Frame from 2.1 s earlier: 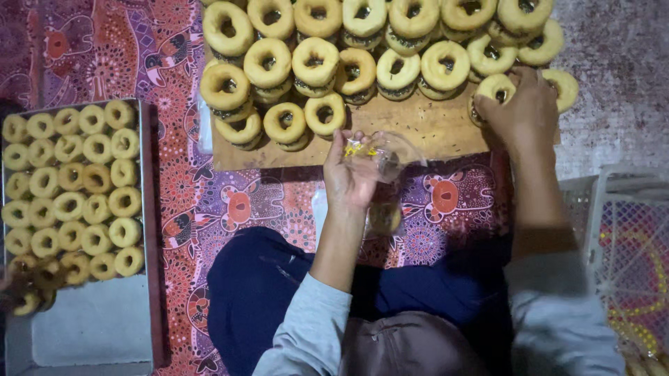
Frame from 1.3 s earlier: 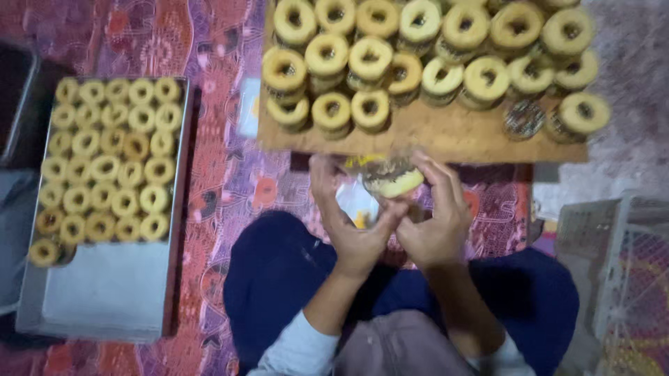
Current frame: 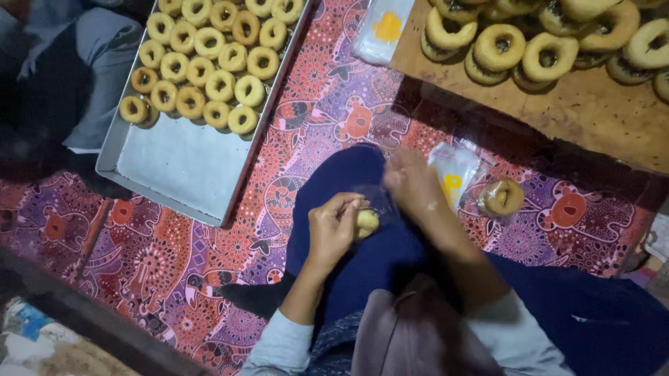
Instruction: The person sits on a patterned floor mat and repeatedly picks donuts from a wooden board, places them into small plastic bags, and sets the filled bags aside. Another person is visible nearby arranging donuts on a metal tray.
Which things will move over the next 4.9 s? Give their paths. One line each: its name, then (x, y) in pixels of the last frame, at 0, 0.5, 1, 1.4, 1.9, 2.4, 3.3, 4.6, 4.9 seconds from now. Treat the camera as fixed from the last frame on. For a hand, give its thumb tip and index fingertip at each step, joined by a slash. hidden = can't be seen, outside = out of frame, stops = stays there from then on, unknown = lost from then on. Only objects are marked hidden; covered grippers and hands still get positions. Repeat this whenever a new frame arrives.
chocolate sprinkle donut: (366, 221) (362, 220) (366, 194) (369, 220) (390, 240) (490, 206) outside hidden hidden
donut in a clear bag: (504, 197) (504, 197) (504, 197) (504, 197) (504, 197) (570, 268) outside hidden hidden
clear plastic bag with yellow logo: (370, 213) (362, 216) (365, 187) (370, 212) (390, 237) (490, 206) outside hidden hidden
left hand: (354, 203)/(360, 200) (326, 192)/(348, 191) (337, 161)/(343, 167) (348, 200)/(343, 216) (376, 242)/(369, 251) (486, 191)/(473, 188) (468, 167)/(461, 156) (595, 229)/(614, 223) (602, 132)/(575, 129)
right hand: (392, 167)/(387, 145) (366, 218)/(359, 199) (383, 177)/(373, 172) (389, 213)/(393, 218) (390, 246)/(402, 225) (512, 199)/(512, 201) outside (581, 218)/(609, 194) (623, 192)/(629, 182)

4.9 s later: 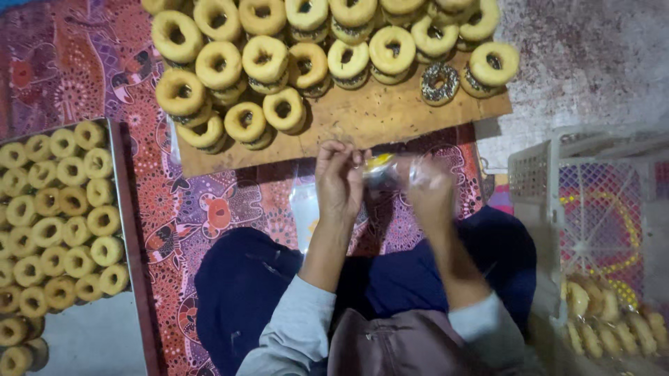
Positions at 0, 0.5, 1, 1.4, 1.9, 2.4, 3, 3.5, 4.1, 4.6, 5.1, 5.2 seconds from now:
chocolate sprinkle donut: (439, 84) (439, 84) (354, 173) (327, 153) (278, 238) (235, 314) (240, 287) (233, 290) (268, 305) (365, 221) stops
clear plastic bag with yellow logo: (387, 169) (367, 141) (328, 144) (323, 145) (253, 262) (232, 306) (243, 284) (234, 286) (269, 303) (365, 221) stops
left hand: (348, 140)/(341, 143) (338, 122)/(332, 118) (299, 130)/(307, 118) (348, 200)/(295, 182) (264, 271)/(262, 266) (230, 294)/(237, 285) (210, 296)/(183, 296) (215, 295)/(224, 292) (255, 329)/(259, 338) (322, 217)/(317, 205) (299, 190)/(293, 178) (308, 188)/(302, 179)
right hand: (398, 167)/(398, 157) (425, 108)/(466, 88) (351, 197)/(368, 161) (325, 172)/(340, 128) (279, 260)/(261, 247) (226, 309)/(200, 302) (273, 286)/(265, 271) (249, 263)/(248, 268) (286, 288)/(297, 287) (371, 198)/(377, 192) (322, 206)/(323, 184) (328, 202)/(318, 191)

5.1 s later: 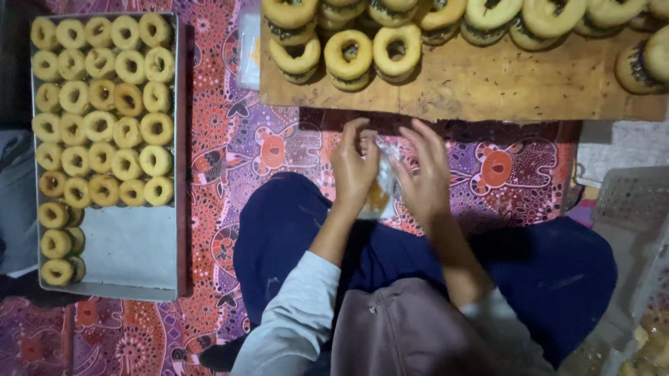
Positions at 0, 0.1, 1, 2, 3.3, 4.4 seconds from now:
chocolate sprinkle donut: (660, 54) (660, 54) outside hidden (301, 245) (417, 192)
clear plastic bag with yellow logo: (383, 167) (393, 171) (441, 90) (351, 217) (300, 237) (416, 190)
left hand: (371, 141)/(368, 126) (389, 142)/(386, 130) (400, 70)/(437, 65) (323, 226)/(325, 217) (272, 237)/(280, 235) (383, 173)/(385, 168)
right hand: (399, 166)/(408, 141) (412, 165)/(407, 149) outside (351, 218)/(348, 204) (306, 223)/(299, 216) (403, 156)/(416, 143)

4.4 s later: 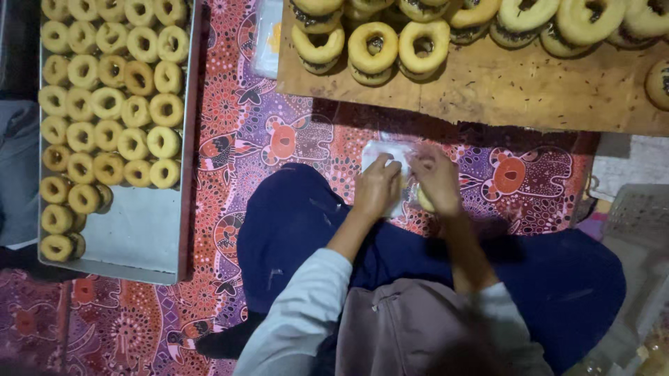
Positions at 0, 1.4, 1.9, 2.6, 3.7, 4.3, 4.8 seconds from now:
chocolate sprinkle donut: (425, 195) (430, 196) (430, 196) (430, 196) (430, 196) (471, 208) outside
chocolate sprinkle donut: (660, 86) (543, 163) (461, 162) (290, 267) (276, 225) (473, 201) outside
clear plastic bag with yellow logo: (424, 193) (429, 195) (429, 195) (429, 195) (429, 195) (470, 207) outside
clear plastic bag with yellow logo: hidden (468, 83) (454, 147) (292, 258) (278, 221) (472, 201) outside
left hand: (392, 174)/(394, 168) (455, 70)/(452, 35) (456, 212)/(440, 150) (283, 243)/(286, 233) (262, 244)/(267, 252) (465, 191)/(438, 179) (444, 200)/(441, 191)
right hand: (413, 157)/(428, 144) (516, 182)/(559, 145) (438, 182)/(474, 118) (288, 261)/(272, 250) (310, 229)/(316, 234) (460, 200)/(463, 183) (554, 268)/(570, 245)

